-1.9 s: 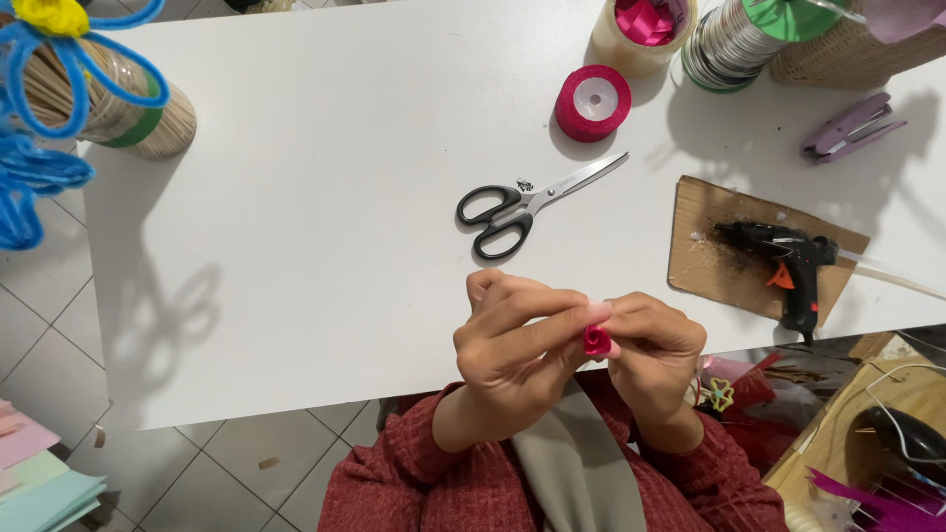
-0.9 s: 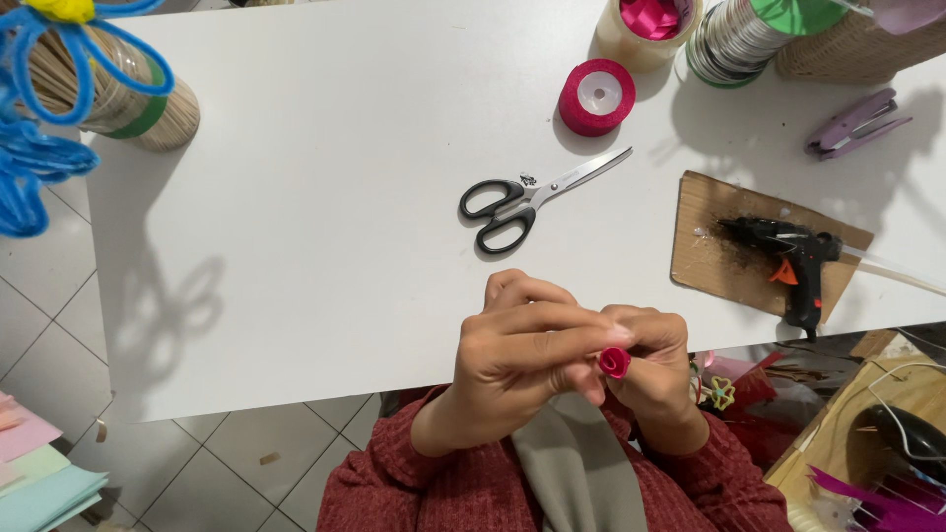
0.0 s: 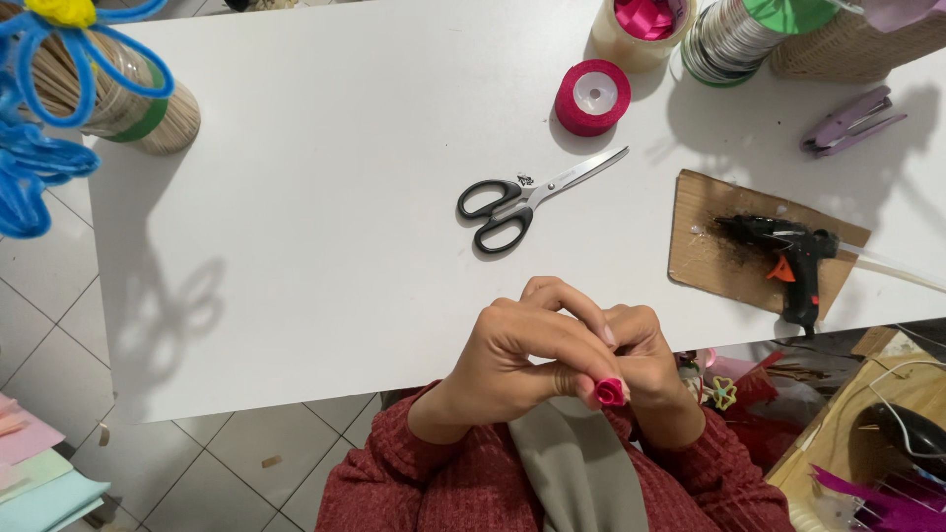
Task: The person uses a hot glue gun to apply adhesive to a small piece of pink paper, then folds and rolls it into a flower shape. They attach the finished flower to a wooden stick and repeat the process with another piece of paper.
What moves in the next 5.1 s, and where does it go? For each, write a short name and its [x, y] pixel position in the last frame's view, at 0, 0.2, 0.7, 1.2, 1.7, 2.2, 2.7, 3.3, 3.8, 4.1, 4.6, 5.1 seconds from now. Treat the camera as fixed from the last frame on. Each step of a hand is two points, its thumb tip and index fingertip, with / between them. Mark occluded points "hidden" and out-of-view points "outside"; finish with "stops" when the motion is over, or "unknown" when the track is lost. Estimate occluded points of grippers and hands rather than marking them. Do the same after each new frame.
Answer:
wooden skewer with pink rosebud: [610, 393] [608, 401] [595, 312] [647, 217] [630, 262] stops
small pink ribbon piece: hidden hidden hidden hidden hidden hidden hidden [644, 24] [604, 233] [643, 248] [657, 248] [666, 266]
left hand: [605, 392]/[615, 384] [606, 396]/[613, 390] [609, 366]/[611, 286] [497, 229]/[508, 242] [460, 221]/[474, 222] [482, 223]/[476, 215] [487, 226]/[481, 219] [492, 232]/[489, 224] [593, 242]/[595, 225] [641, 245]/[630, 245] [656, 245]/[648, 250] [659, 259]/[662, 260]
right hand: [584, 372]/[593, 392] [582, 369]/[610, 383] [597, 323]/[594, 319] [649, 215]/[653, 195] [659, 218]/[665, 181] [638, 10]/[676, 3] [636, 28]/[668, 6] [668, 16]/[678, 35] [606, 235]/[608, 252] [724, 258]/[751, 237] [771, 292]/[793, 287] [780, 268]/[783, 265]

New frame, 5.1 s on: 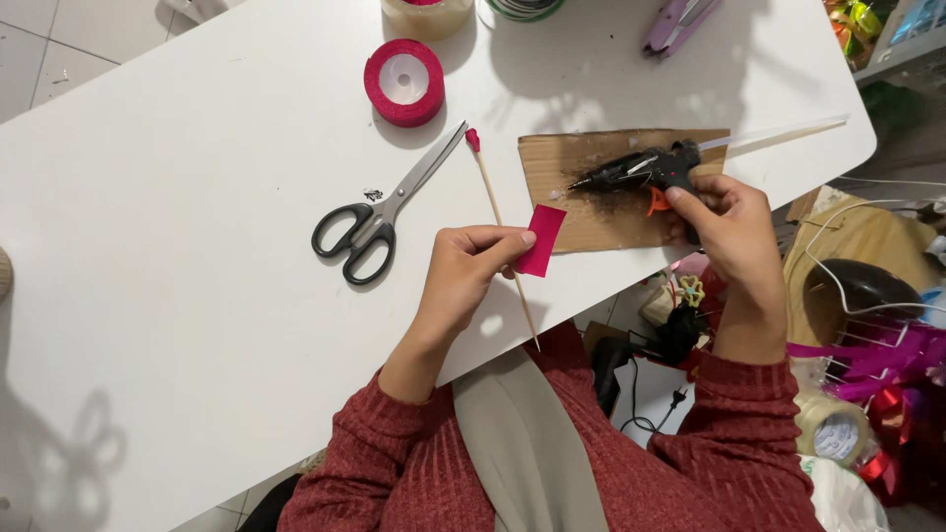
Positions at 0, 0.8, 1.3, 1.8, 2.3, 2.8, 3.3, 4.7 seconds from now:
small pink ribbon piece: [541, 241] [535, 229] [544, 245] [542, 246] [543, 246] [526, 237] [527, 249] [538, 280]
black hot glue gun: [653, 174] [702, 228] [660, 262] [642, 253] [640, 253] [697, 184] [625, 161] [542, 175]
left hand: [530, 238]/[538, 235] [522, 229]/[532, 239] [531, 242]/[536, 256] [530, 245]/[534, 260] [532, 246]/[534, 258] [515, 236]/[520, 249] [514, 246]/[517, 260] [530, 274]/[524, 290]
right hand: [672, 192]/[676, 186] [686, 258]/[712, 247] [655, 286]/[665, 275] [647, 275]/[670, 273] [643, 272]/[665, 271] [723, 191]/[705, 217] [644, 161]/[678, 203] [559, 247]/[545, 248]

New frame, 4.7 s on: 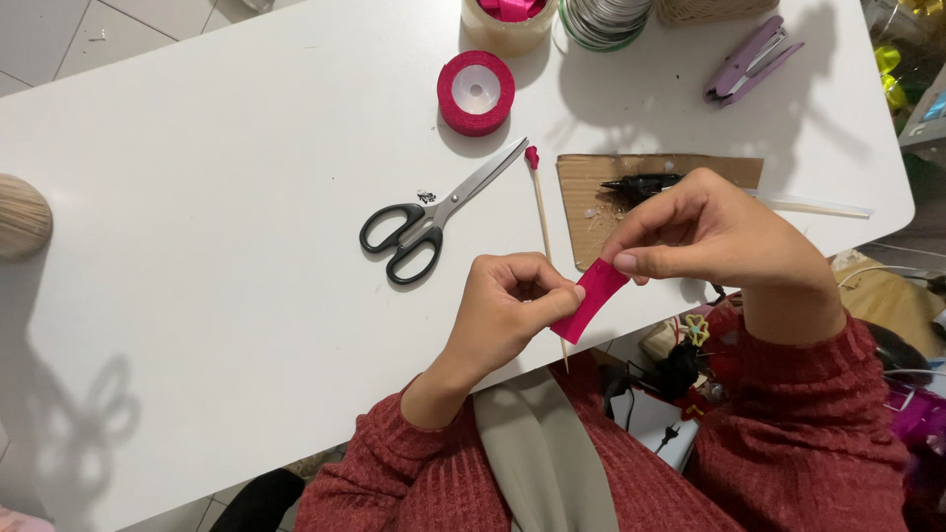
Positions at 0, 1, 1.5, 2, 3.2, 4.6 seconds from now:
small pink ribbon piece: [588, 300] [579, 281] [571, 287] [567, 288] [563, 275] [564, 264]
left hand: [579, 293]/[572, 308] [578, 262]/[588, 270] [577, 264]/[586, 270] [578, 264]/[588, 264] [567, 254]/[577, 257] [546, 255]/[549, 254]
right hand: [617, 270]/[599, 268] [601, 249]/[598, 253] [599, 259]/[605, 261] [595, 278]/[596, 268] [578, 251]/[590, 256] [660, 254]/[653, 261]

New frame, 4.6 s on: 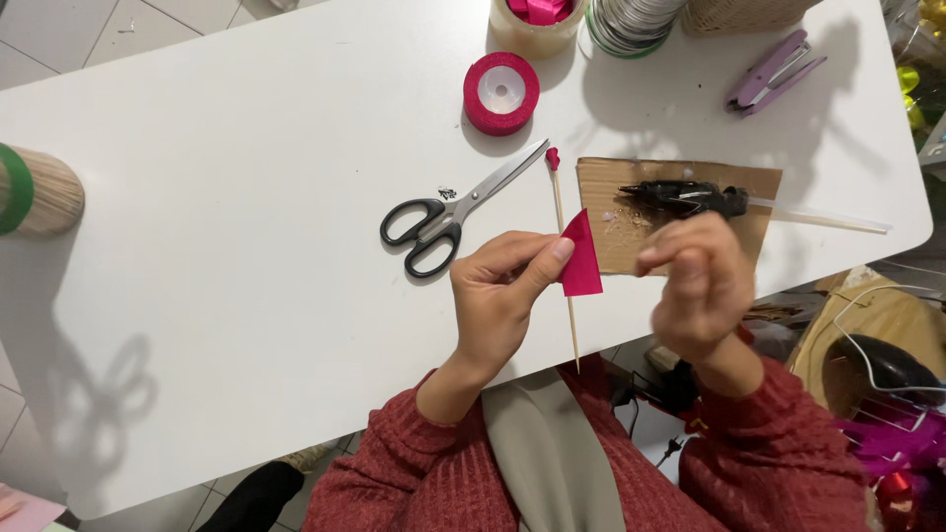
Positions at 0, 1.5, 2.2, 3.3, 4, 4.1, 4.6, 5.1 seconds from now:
small pink ribbon piece: [581, 257] [567, 232] [572, 234] [590, 240] [588, 240] [588, 240] [588, 238] [571, 228]
black hot glue gun: [695, 199] [695, 204] [707, 205] [735, 310] [733, 301] [734, 300] [731, 297] [724, 210]
left hand: [564, 247]/[566, 247] [566, 251]/[566, 258] [565, 250]/[566, 257] [579, 255]/[576, 276] [577, 257]/[575, 275] [577, 257]/[576, 275] [578, 257]/[576, 270] [562, 244]/[562, 259]
right hand: [677, 251]/[669, 259] [706, 244]/[730, 238] [714, 237]/[749, 226] [713, 332]/[720, 309] [713, 324]/[722, 313] [713, 322]/[720, 312] [709, 320]/[726, 309] [731, 223]/[723, 246]

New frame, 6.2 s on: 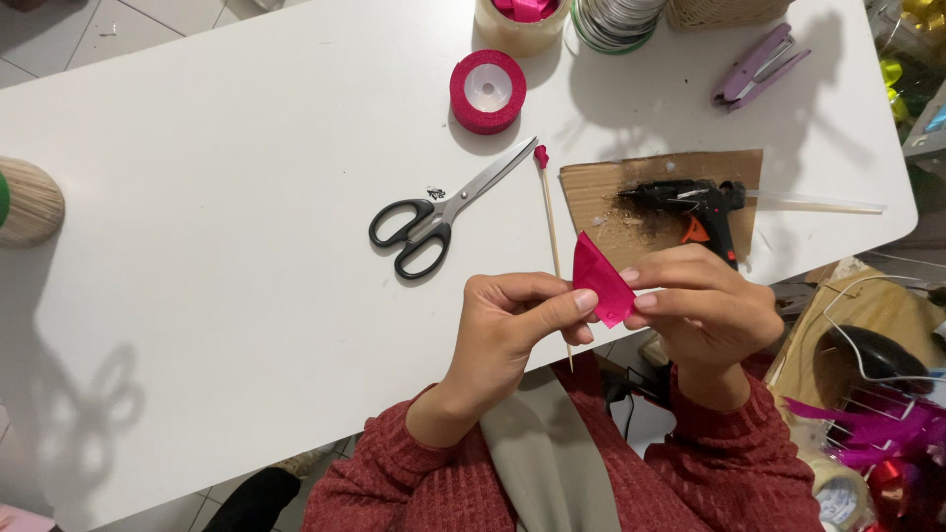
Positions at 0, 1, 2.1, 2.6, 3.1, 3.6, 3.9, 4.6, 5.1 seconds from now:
small pink ribbon piece: [600, 282] [584, 268] [580, 266] [598, 276] [613, 273] [618, 272] [606, 284] [578, 253] [582, 249]
left hand: [591, 299]/[592, 310] [603, 293]/[592, 282] [587, 287]/[579, 278] [596, 301]/[592, 290] [607, 316]/[598, 285] [605, 313]/[596, 275] [602, 299]/[574, 208] [568, 260]/[562, 236] [573, 257]/[568, 238]
right hand: [630, 315]/[642, 298] [607, 292]/[631, 290] [605, 286]/[647, 265] [651, 271]/[650, 220] [638, 254]/[674, 226] [639, 254]/[683, 240] [622, 269]/[664, 250] [776, 217]/[760, 236] [701, 235]/[717, 233]

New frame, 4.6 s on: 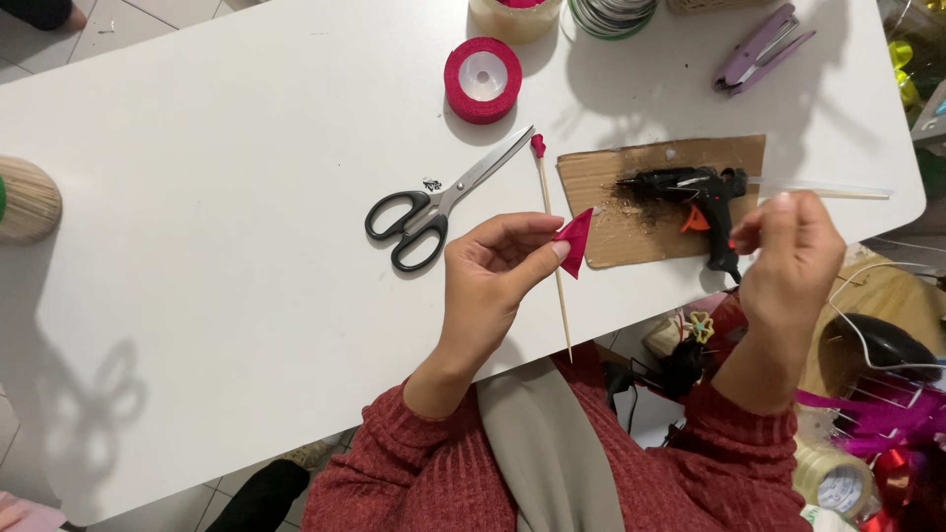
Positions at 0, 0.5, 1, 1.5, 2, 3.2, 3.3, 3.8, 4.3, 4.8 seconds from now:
small pink ribbon piece: [573, 241] [578, 237] [578, 237] [587, 248] [593, 251] [589, 249] [587, 249] [587, 246] [582, 245] [594, 258]
black hot glue gun: [696, 191] [695, 191] [692, 215] [739, 292] [732, 290] [726, 307] [722, 307] [719, 300] [736, 208] [691, 186]
left hand: [563, 249]/[558, 225] [569, 245]/[563, 227] [567, 244]/[562, 226] [576, 254]/[574, 237] [581, 257]/[581, 238] [577, 255]/[575, 235] [576, 254]/[573, 234] [578, 252]/[575, 232] [572, 250]/[569, 231] [582, 263]/[580, 242]
right hand: [777, 202]/[762, 222] [702, 222]/[719, 220] [697, 257]/[729, 229] [710, 322]/[709, 294] [703, 313]/[705, 300] [698, 330]/[706, 321] [695, 328]/[705, 323] [693, 328]/[707, 325] [749, 228]/[725, 229] [719, 196]/[725, 200]

